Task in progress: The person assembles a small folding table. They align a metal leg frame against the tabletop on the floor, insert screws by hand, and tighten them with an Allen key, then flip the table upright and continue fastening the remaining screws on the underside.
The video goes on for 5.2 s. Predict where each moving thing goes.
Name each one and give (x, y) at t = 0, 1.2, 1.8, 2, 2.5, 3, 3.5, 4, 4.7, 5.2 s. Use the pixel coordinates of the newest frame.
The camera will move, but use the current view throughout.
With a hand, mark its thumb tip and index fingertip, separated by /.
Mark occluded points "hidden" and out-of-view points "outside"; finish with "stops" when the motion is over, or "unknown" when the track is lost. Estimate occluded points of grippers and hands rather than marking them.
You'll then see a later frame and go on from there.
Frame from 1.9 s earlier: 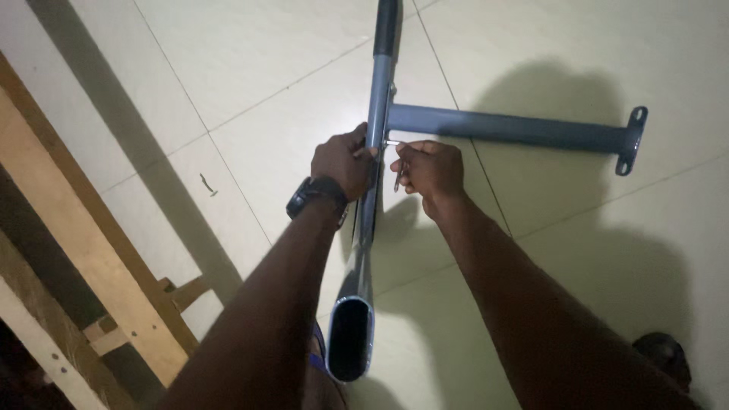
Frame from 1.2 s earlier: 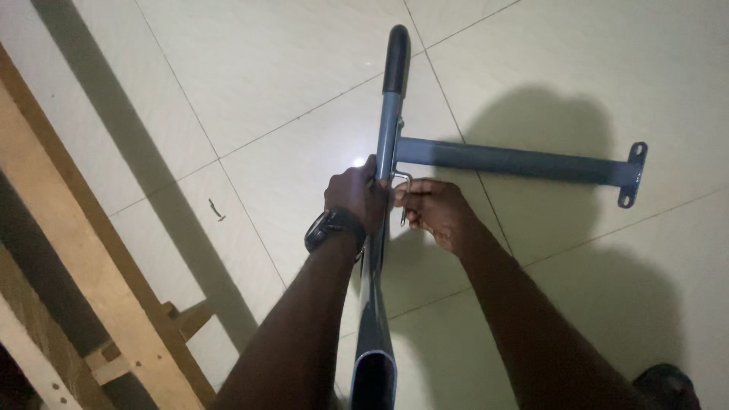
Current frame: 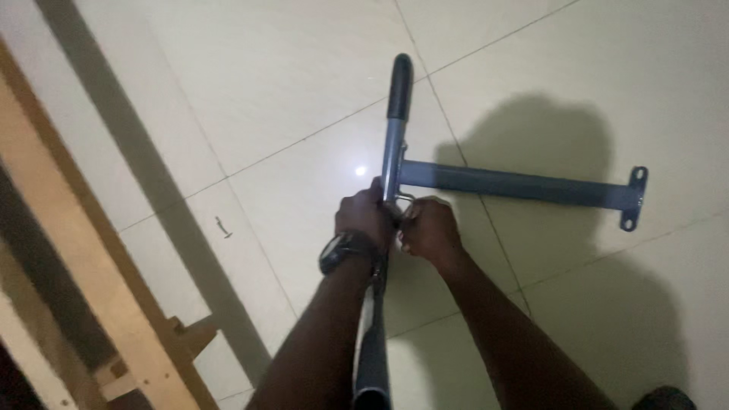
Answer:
silver Allen key: (410, 205) (404, 204) (405, 200) (409, 195) (415, 194) (414, 191) (408, 203) (414, 198) (424, 186) (418, 193)
left hand: (387, 200)/(384, 181) (376, 204)/(374, 195) (380, 198)/(378, 191) (385, 199)/(381, 187) (388, 195)/(385, 181) (388, 198)/(382, 179) (382, 199)/(381, 188) (389, 198)/(386, 184) (397, 195)/(389, 172) (397, 195)/(394, 179)
right hand: (392, 227)/(407, 227) (401, 207)/(398, 211) (408, 204)/(406, 214) (410, 193)/(412, 203) (416, 190)/(415, 205) (417, 187)/(419, 199) (406, 205)/(404, 218) (409, 199)/(408, 207) (425, 178)/(423, 188) (411, 203)/(411, 206)

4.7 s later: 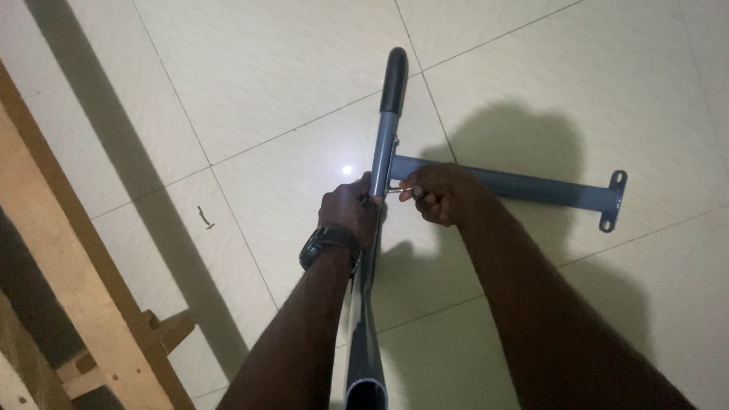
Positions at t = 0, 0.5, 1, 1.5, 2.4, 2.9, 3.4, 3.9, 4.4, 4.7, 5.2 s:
grey metal leg frame with crossbar: (384, 165) (383, 163) (381, 161) (384, 162) (385, 161) (385, 160) (380, 160) (381, 162) (374, 161) (367, 161) (367, 160)
left hand: (380, 198)/(373, 175) (379, 197)/(377, 182) (376, 194)/(371, 172) (380, 194)/(379, 178) (381, 192)/(377, 169) (382, 193)/(372, 167) (378, 192)/(375, 167) (377, 195)/(374, 170) (367, 196)/(368, 174) (361, 199)/(360, 173) (360, 197)/(358, 169)
right hand: (408, 183)/(406, 192) (394, 207)/(393, 210) (399, 216)/(403, 222) (422, 195)/(422, 210) (394, 188)/(393, 183) (390, 188)/(388, 185) (392, 182)/(386, 192) (385, 186)/(383, 191) (376, 173)/(371, 185) (371, 180)/(372, 177) (374, 185)/(370, 187)

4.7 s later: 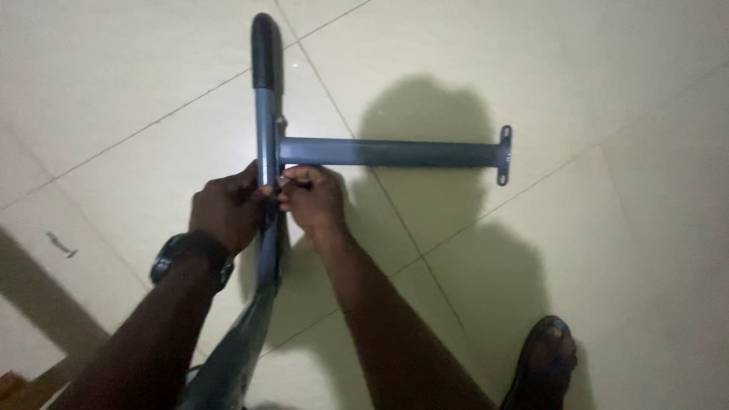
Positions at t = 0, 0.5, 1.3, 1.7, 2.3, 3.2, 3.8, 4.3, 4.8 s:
right hand: (276, 170)/(276, 167) (284, 175)/(280, 177) (292, 175)/(285, 181) (280, 173)/(277, 172) (281, 177)/(280, 170) (277, 172)/(277, 185) (274, 171)/(272, 185) (281, 168)/(281, 188) (285, 172)/(284, 187)

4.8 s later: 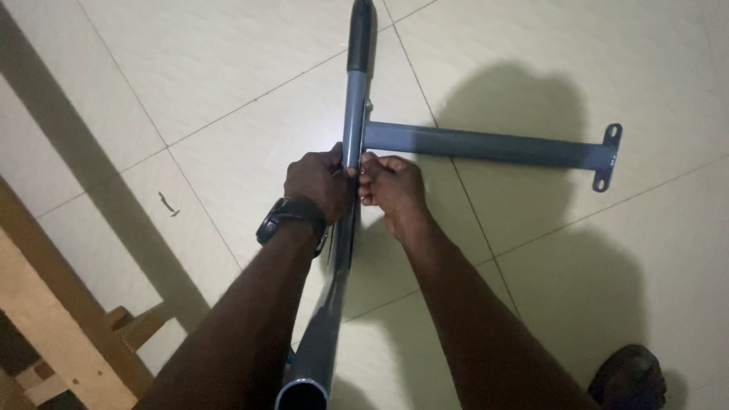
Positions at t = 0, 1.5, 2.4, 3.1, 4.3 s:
small silver screw: (363, 163) (259, 65) hidden outside hidden
left hand: (352, 169)/(347, 148) (249, 83)/(260, 71) outside outside unknown
right hand: (362, 153)/(359, 169) (282, 45)/(281, 55) outside outside unknown

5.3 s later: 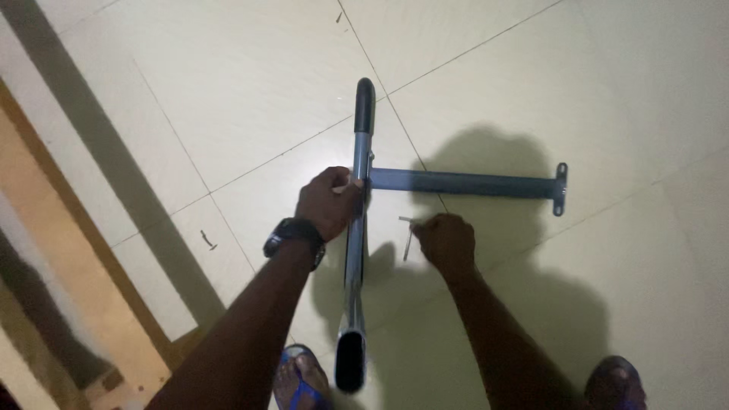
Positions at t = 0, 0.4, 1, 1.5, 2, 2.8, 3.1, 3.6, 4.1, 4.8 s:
grey metal leg frame with crossbar: (361, 178) (362, 179) (363, 214) stops
silver Allen key: (409, 235) (411, 227) (384, 190) (381, 194) (380, 196) (377, 194) (381, 191) (381, 198) stops
small silver screw: (372, 157) (372, 157) (369, 192) stops
left hand: (359, 182)/(345, 177) (368, 193)/(351, 175) (370, 205)/(355, 212) (372, 211)/(359, 216) (370, 218)/(357, 217) (372, 214)/(363, 219) (375, 212)/(360, 217) (371, 216)/(358, 225) (372, 213)/(358, 219) (372, 215)/(362, 225)
right hand: (409, 226)/(425, 238) (409, 237)/(422, 251) (386, 193)/(386, 197) (381, 198)/(382, 202) (383, 194)/(384, 198) (382, 191)/(384, 197) (386, 189)/(389, 196) (388, 195)/(388, 201) (384, 198)/(386, 208) (387, 189)/(389, 197)

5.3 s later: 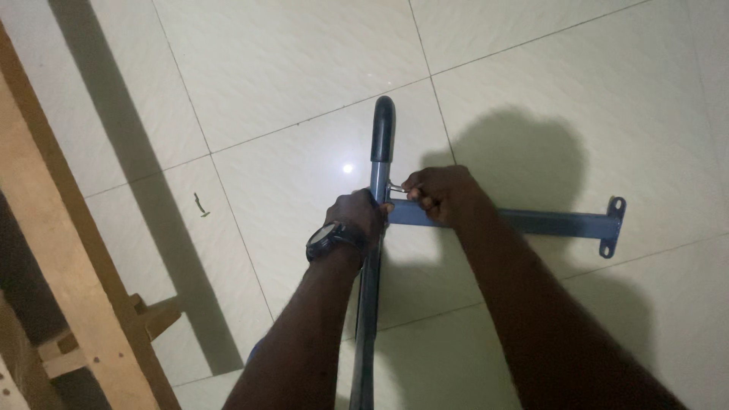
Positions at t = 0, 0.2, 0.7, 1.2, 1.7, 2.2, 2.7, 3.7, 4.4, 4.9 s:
silver Allen key: (403, 189) (402, 187) (405, 198) (416, 186) (400, 162) (451, 145) stops
left hand: (391, 207)/(375, 211) (389, 208)/(372, 211) (387, 205)/(373, 211) (391, 204)/(375, 206) (391, 204)/(375, 202) (390, 204)/(375, 206) (389, 199)/(374, 208) (374, 184)/(376, 184) (376, 186)/(369, 159) (377, 196)/(367, 159)
right hand: (414, 180)/(412, 187) (401, 181)/(405, 187) (408, 198)/(410, 211) (413, 185)/(415, 182) (398, 173)/(395, 196) (446, 166)/(464, 181) (394, 180)/(392, 189) (398, 178)/(393, 186) (392, 177)/(390, 181) (397, 184)/(391, 175)

